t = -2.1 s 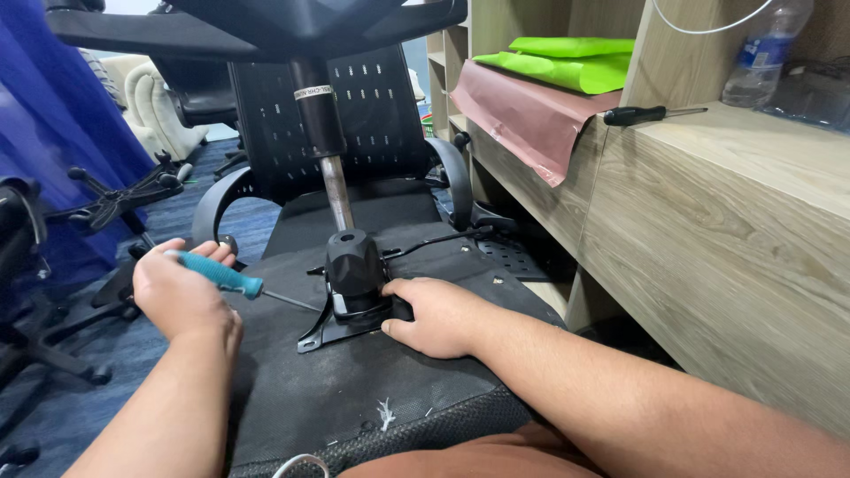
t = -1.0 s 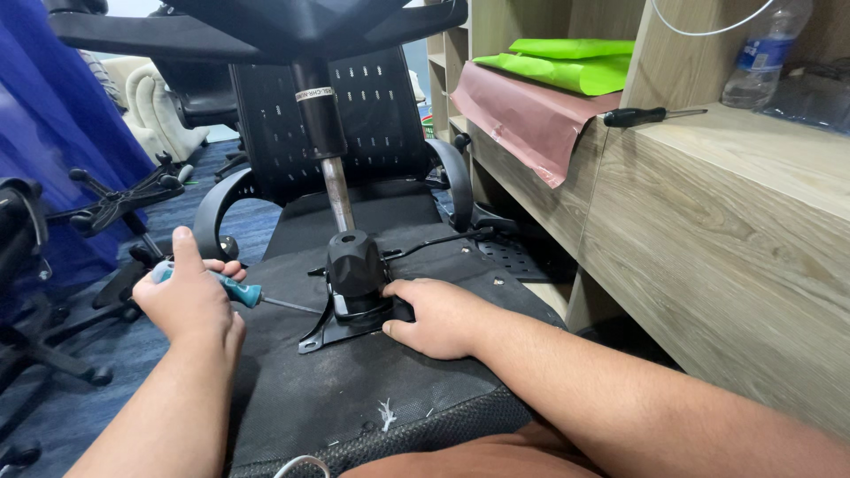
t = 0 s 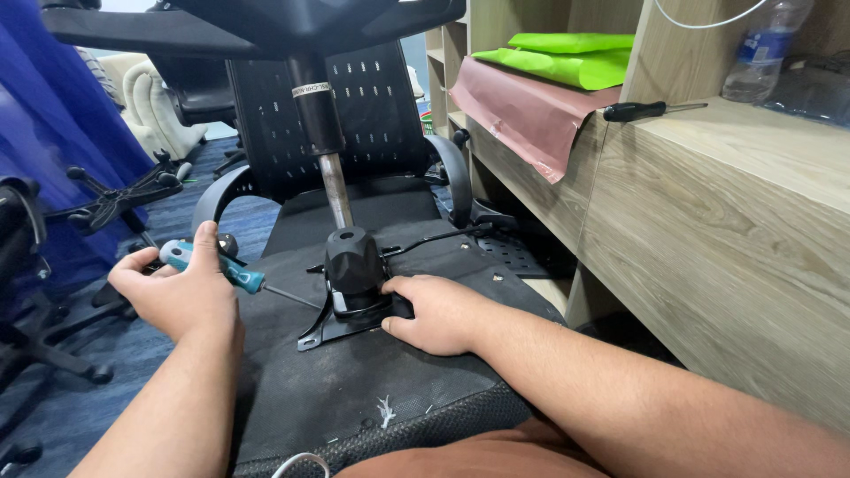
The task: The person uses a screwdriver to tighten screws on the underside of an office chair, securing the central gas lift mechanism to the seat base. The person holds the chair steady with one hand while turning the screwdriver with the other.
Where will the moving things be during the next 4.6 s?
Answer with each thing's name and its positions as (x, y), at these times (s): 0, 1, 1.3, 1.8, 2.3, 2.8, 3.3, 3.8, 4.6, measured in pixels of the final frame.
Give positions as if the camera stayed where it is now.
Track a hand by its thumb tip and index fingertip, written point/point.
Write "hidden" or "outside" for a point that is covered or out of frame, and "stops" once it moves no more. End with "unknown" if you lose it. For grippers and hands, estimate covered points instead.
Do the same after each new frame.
teal-handled screwdriver: (246, 279) (242, 290) (248, 275) (250, 276) (250, 276) (257, 261) (260, 259) (259, 259) (255, 265)
left hand: (209, 233)/(160, 255) (175, 239)/(182, 274) (202, 229)/(213, 239) (216, 223)/(205, 255) (223, 240)/(208, 255) (236, 226)/(228, 234) (239, 218)/(228, 221) (230, 208)/(235, 215) (225, 223)/(225, 232)

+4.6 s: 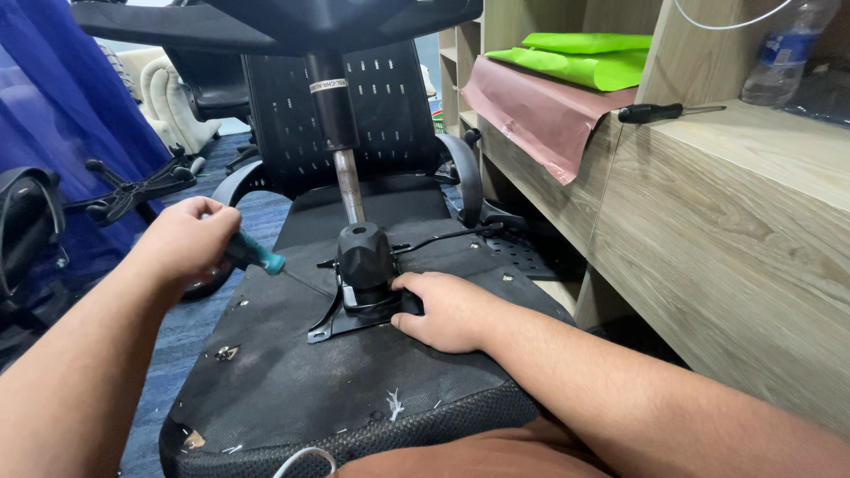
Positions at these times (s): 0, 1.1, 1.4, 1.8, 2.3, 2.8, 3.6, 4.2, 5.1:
left hand: (238, 216)/(237, 225) (241, 213)/(223, 236) (236, 211)/(239, 217) (247, 207)/(249, 213) (234, 209)/(242, 219) (244, 220)/(241, 224) (246, 209)/(228, 231) (239, 212)/(231, 216) (237, 210)/(242, 222)

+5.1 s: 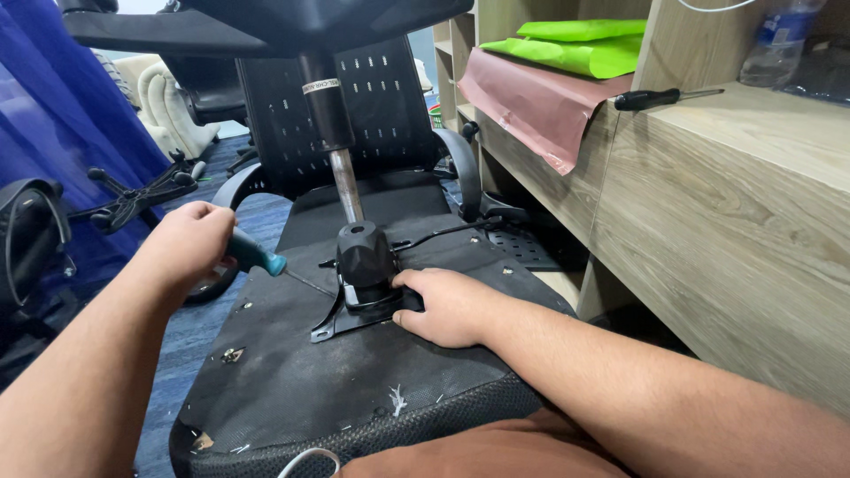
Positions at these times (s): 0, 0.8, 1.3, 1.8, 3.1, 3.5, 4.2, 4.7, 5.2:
teal-handled screwdriver: (268, 260) (273, 259) (277, 252) (280, 250) (289, 239) (304, 234) (308, 228) (317, 221) (310, 226)
left hand: (234, 213)/(240, 225) (247, 220)/(253, 213) (252, 212)/(250, 208) (256, 200)/(254, 207) (288, 200)/(264, 205) (312, 187)/(257, 162) (307, 181)/(294, 172) (332, 164)/(306, 166) (311, 173)/(290, 168)

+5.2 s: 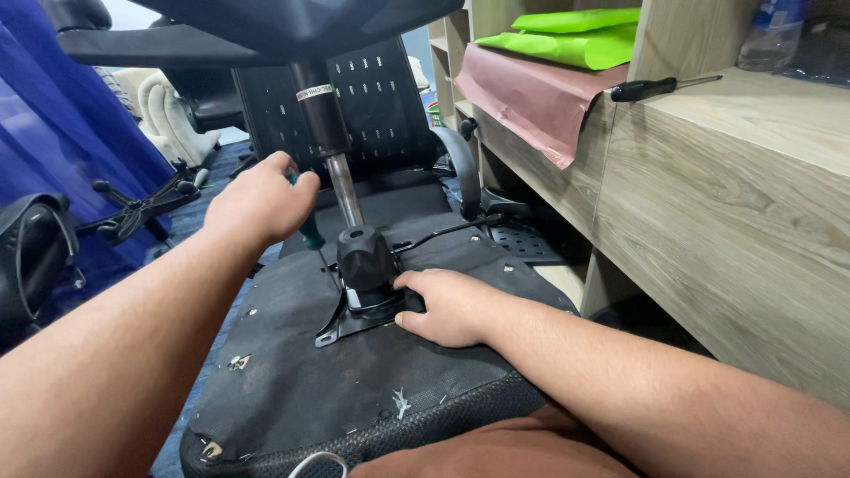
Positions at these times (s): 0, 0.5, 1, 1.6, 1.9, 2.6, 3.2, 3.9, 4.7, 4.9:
teal-handled screwdriver: (309, 232) (280, 248) (267, 269) (263, 281) (265, 272) (265, 272) (270, 264) (279, 254) stops
left hand: (308, 181)/(287, 176) (256, 205)/(247, 223) (240, 228)/(228, 254) (236, 254)/(226, 281) (237, 236)/(242, 247) (236, 239)/(243, 256) (236, 223)/(241, 234) (251, 213)/(254, 222) (266, 196)/(251, 207) (256, 194)/(260, 205)

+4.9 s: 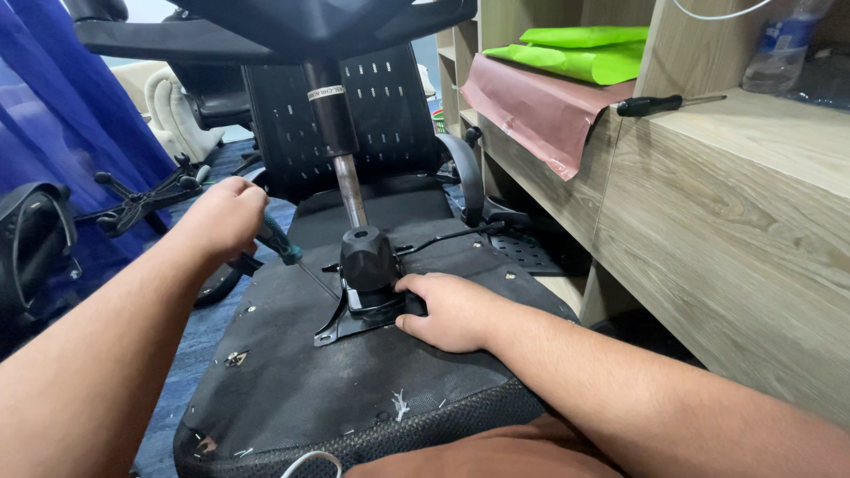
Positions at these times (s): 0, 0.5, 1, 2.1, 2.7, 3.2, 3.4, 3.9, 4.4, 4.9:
teal-handled screwdriver: (286, 248) (277, 257) (277, 257) (292, 245) (292, 246) (289, 247) (293, 243) (343, 181) (464, 207) (469, 224)
left hand: (265, 190)/(267, 202) (251, 217)/(262, 209) (254, 213)/(249, 226) (289, 196)/(272, 207) (273, 187)/(272, 199) (282, 195)/(259, 208) (281, 196)/(261, 199) (372, 182)/(343, 145) (455, 244)/(419, 179) (398, 279)/(363, 249)
right hand: (401, 324)/(398, 283) (401, 324)/(400, 286) (403, 323)/(401, 285) (401, 324)/(400, 284) (403, 323)/(402, 284) (402, 324)/(401, 285) (403, 323)/(402, 284) (403, 269)/(413, 218) (440, 213)/(456, 196) (452, 207)/(478, 197)

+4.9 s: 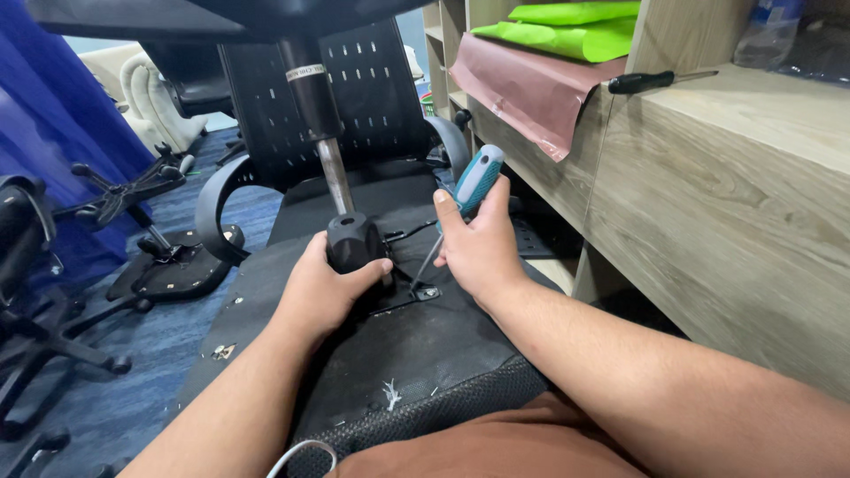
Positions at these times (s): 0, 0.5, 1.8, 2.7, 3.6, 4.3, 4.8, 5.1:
teal-handled screwdriver: (456, 212) (474, 214) (460, 223) (465, 224) (467, 232) stops
left hand: (386, 270)/(351, 241) (384, 286)/(343, 231) (389, 266)/(335, 205) (457, 292)/(429, 224) (456, 292)/(434, 252) stops
right hand: (438, 196)/(465, 185) (459, 195)/(494, 173) (464, 189)/(497, 164) (486, 183)/(504, 165) (492, 187)/(503, 191) (495, 194)/(507, 172) (490, 189)/(509, 188) (501, 193)/(503, 177)

